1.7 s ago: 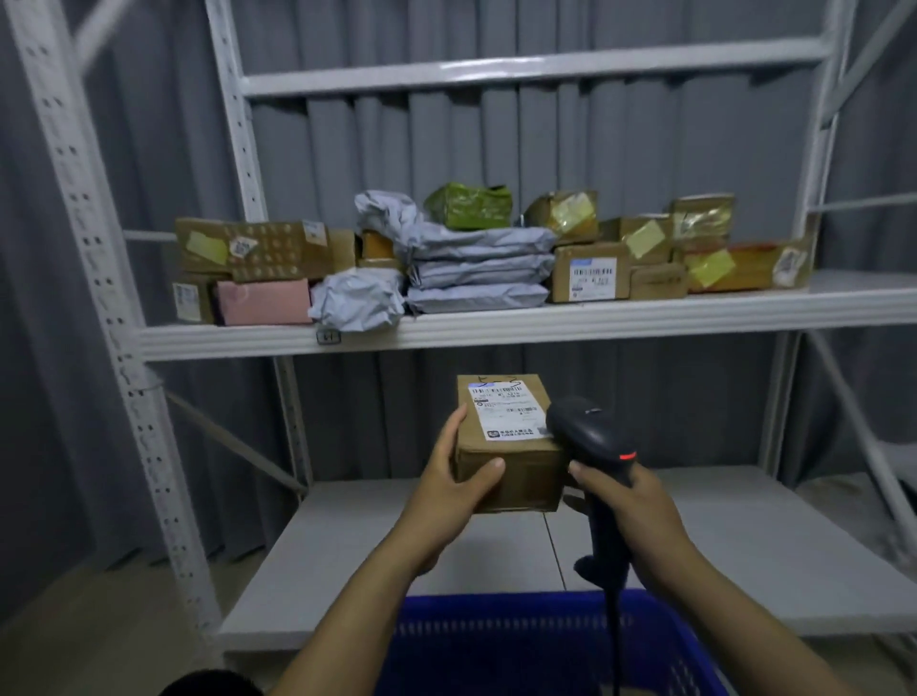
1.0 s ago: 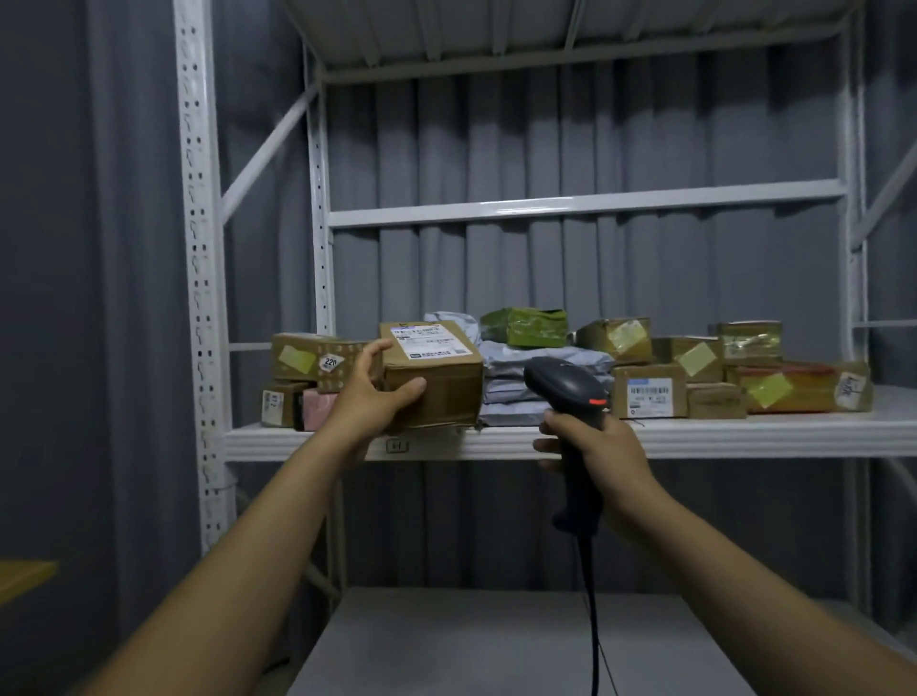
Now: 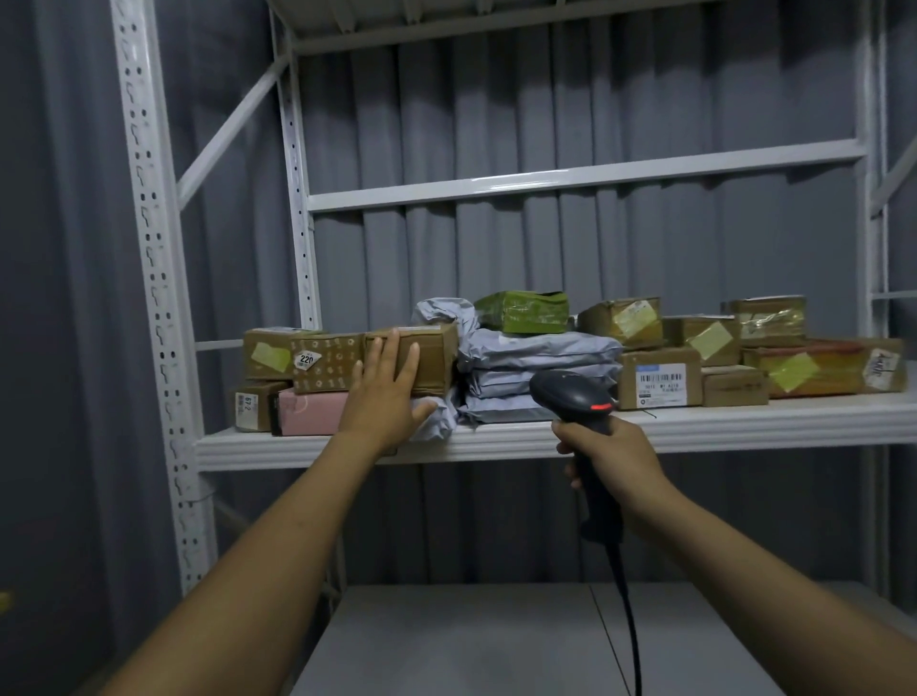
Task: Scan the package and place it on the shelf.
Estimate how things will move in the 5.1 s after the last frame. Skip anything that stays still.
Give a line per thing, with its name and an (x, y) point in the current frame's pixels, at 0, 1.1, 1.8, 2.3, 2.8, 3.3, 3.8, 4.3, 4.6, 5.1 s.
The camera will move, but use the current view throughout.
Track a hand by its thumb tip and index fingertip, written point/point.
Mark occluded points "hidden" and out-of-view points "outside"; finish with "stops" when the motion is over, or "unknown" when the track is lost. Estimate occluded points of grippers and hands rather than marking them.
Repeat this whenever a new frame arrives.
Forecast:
black barcode scanner: (585, 431) outside outside outside outside outside outside outside outside (832, 507)
grey mailer bag labeled 231: hidden outside outside outside outside outside outside outside outside (735, 524)
left hand: (437, 397)/(411, 340) outside outside outside outside outside outside outside (568, 664)/(523, 597) (668, 490)/(635, 474)
right hand: (554, 426)/(561, 436) outside outside outside outside outside outside outside outside (785, 497)/(780, 491)

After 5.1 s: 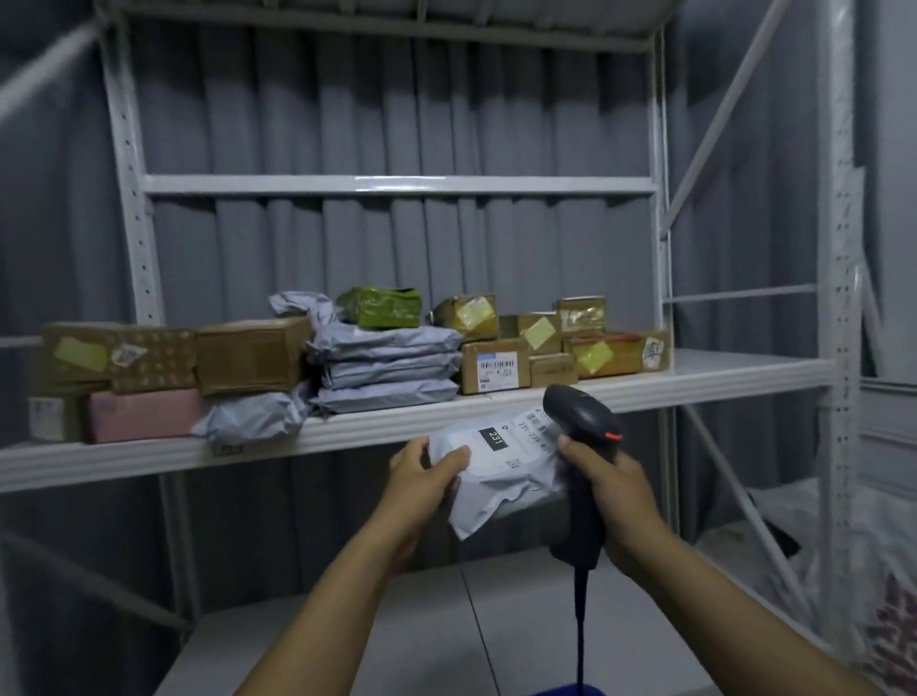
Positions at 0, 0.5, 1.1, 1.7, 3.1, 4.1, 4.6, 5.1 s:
black barcode scanner: (585, 448) (651, 397) (671, 351) (676, 361) (632, 526) outside outside outside
grey mailer bag labeled 231: (502, 462) (579, 392) (571, 329) (558, 325) (543, 332) stops
left hand: (472, 448)/(456, 440) (548, 401)/(554, 370) (549, 343)/(551, 322) (538, 327)/(533, 312) (535, 555)/(519, 513) outside outside outside
right hand: (555, 444)/(555, 440) (626, 382)/(614, 397) (646, 341)/(649, 346) (653, 355)/(655, 357) (601, 530)/(614, 545) outside outside outside

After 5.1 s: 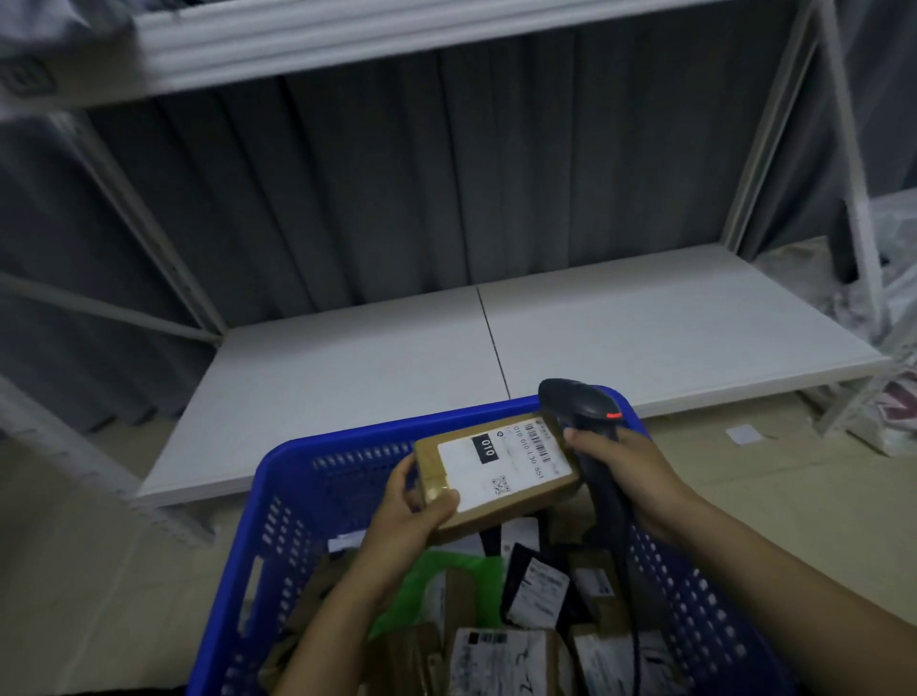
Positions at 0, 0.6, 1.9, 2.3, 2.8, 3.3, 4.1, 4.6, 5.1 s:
black barcode scanner: (590, 431) (516, 490) (463, 178) outside outside outside (376, 366) (479, 533) (489, 539)
long cardboard box labeled 010: (494, 471) (364, 498) (220, 198) hidden outside outside outside stops
left hand: (457, 491)/(422, 448) (319, 489)/(317, 453) (214, 272)/(151, 177) unknown
right hand: (564, 436)/(558, 436) (527, 523)/(534, 510) (407, 185)/(424, 184) outside outside outside (349, 401)/(375, 407) (471, 565)/(489, 565) (482, 574)/(498, 578)

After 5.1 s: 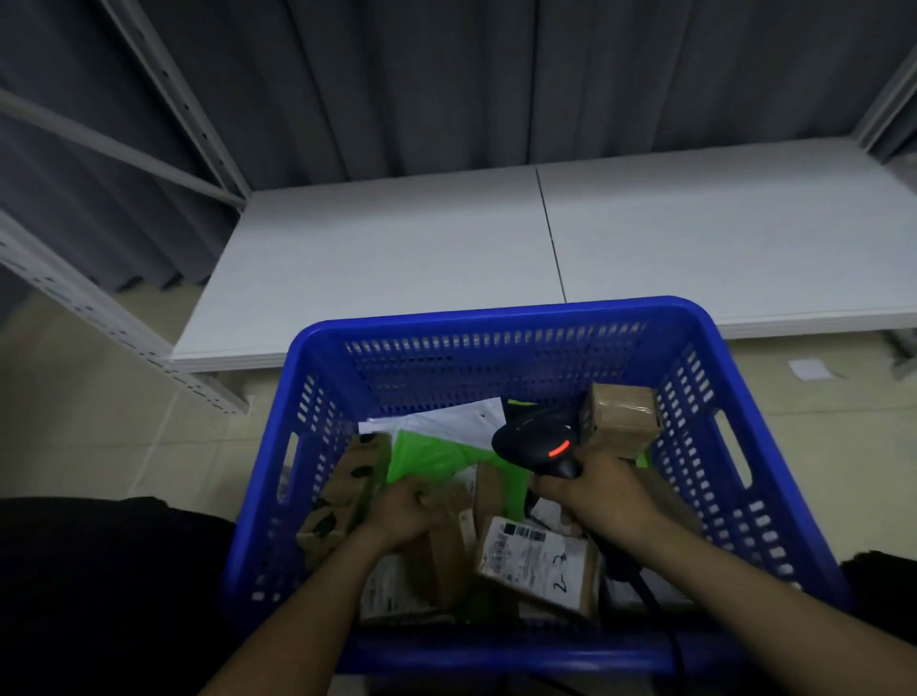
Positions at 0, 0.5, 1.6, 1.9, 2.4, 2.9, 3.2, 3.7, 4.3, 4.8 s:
black barcode scanner: (545, 449) (588, 416) (499, 479) (506, 481) (513, 453) (584, 260) outside hidden hidden hidden
taped cardboard box with label folded over its edge: (437, 545) (460, 442) (389, 466) (385, 476) (394, 456) (382, 318) outside hidden hidden hidden
left hand: (457, 515)/(436, 494) (434, 470)/(389, 394) (367, 436)/(339, 413) (367, 449)/(338, 420) (360, 424)/(330, 401) (320, 241)/(335, 218) (85, 53)/outside unknown
right hand: (534, 484)/(550, 489) (550, 406)/(551, 418) (516, 513)/(529, 494) (523, 516)/(538, 498) (524, 497)/(533, 488) (530, 286)/(537, 271) outside unknown

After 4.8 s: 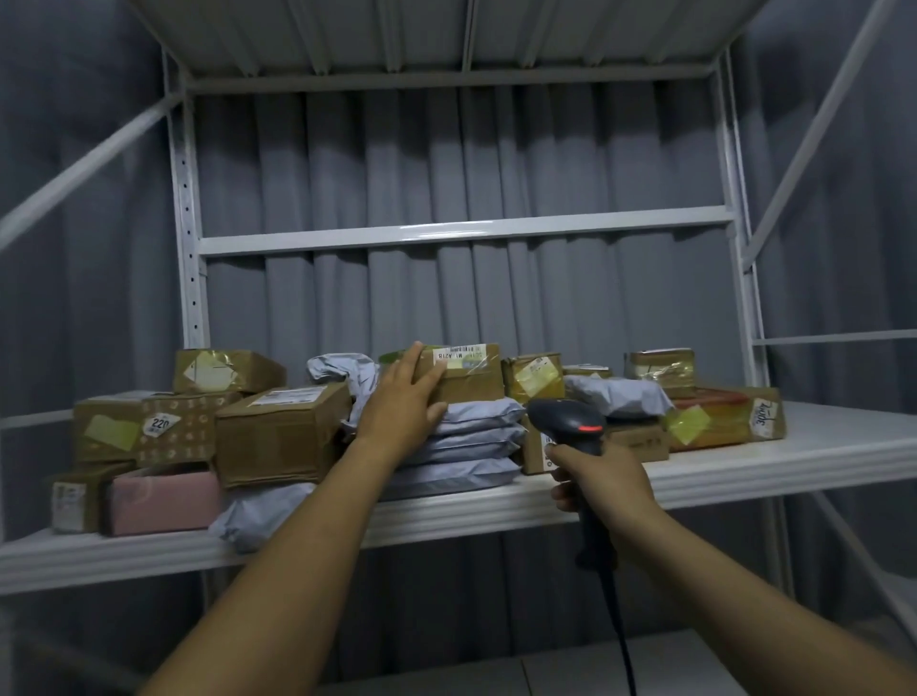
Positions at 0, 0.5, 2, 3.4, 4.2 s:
black barcode scanner: (576, 449) (639, 641) outside outside outside
left hand: (444, 397)/(439, 356) (487, 565)/(475, 519) outside outside outside
right hand: (546, 449)/(550, 457) (602, 647)/(617, 673) outside outside outside

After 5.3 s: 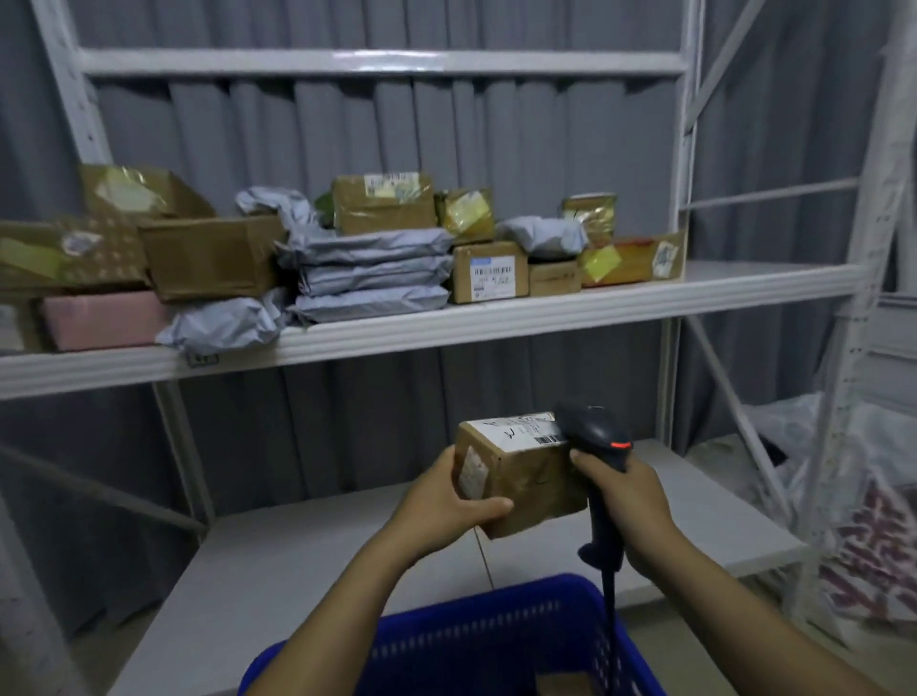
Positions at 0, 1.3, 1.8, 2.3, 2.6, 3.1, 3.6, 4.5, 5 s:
black barcode scanner: (599, 459) (761, 275) (751, 270) (737, 282) (744, 297) (653, 556) (654, 618) (629, 608) (615, 598)
small cardboard box with large label marked 2-2: (521, 471) (670, 257) (654, 252) (650, 257) (640, 256) (640, 256) hidden hidden hidden
small taped cardboard box: (566, 685) (566, 685) (566, 685) (566, 685) (566, 685) (566, 685) (581, 693) (564, 653) (554, 625)
left hand: (512, 501)/(482, 442) (654, 276)/(654, 231) (637, 276)/(655, 219) (642, 279)/(651, 234) (628, 301)/(635, 261) (566, 575)/(568, 538) outside/(588, 686) (566, 674)/(516, 612) (542, 633)/(503, 576)
right hand: (572, 452)/(578, 447) (735, 277)/(738, 286) (725, 272)/(730, 279) (712, 284)/(717, 296) (715, 304)/(726, 311) (631, 567)/(640, 581) (640, 631)/(652, 642) (607, 609)/(610, 620) (592, 591)/(584, 603)

